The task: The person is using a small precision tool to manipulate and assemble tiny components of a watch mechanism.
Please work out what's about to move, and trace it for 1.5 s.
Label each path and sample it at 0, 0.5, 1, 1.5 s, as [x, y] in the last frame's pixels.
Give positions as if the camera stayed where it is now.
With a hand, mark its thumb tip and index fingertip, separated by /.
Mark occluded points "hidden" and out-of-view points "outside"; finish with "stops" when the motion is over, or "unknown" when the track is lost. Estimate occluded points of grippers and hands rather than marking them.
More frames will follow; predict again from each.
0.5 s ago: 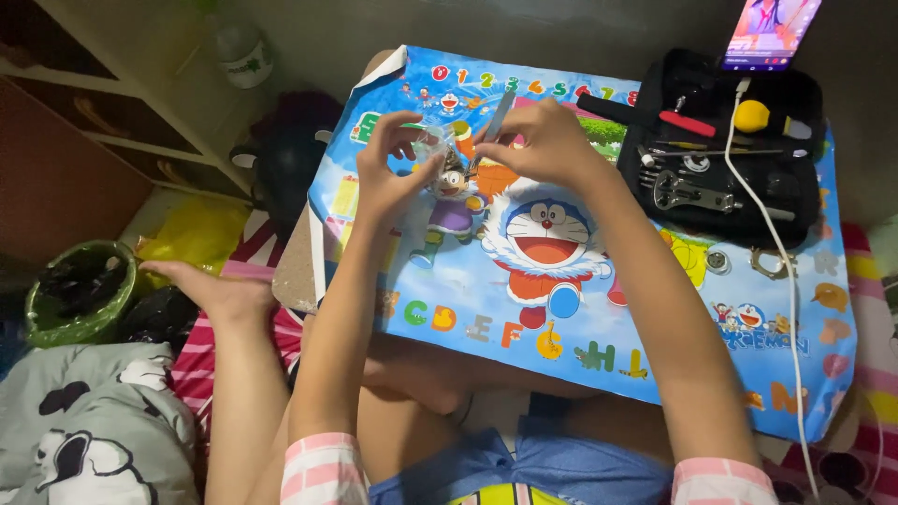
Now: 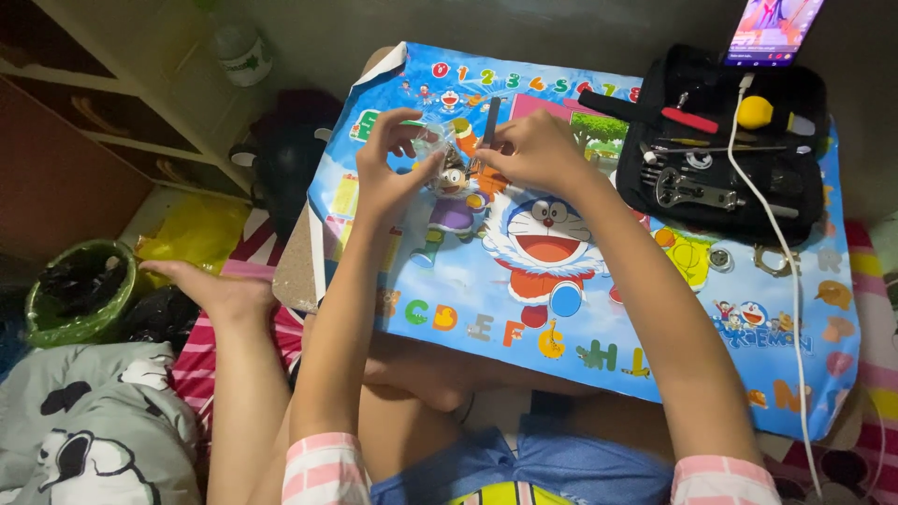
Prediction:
metal tweezers: [488, 132] [514, 90] [496, 89] [497, 116]
right hand: [479, 154]/[492, 156] [490, 109]/[491, 119] [477, 100]/[478, 106] [490, 133]/[503, 144]

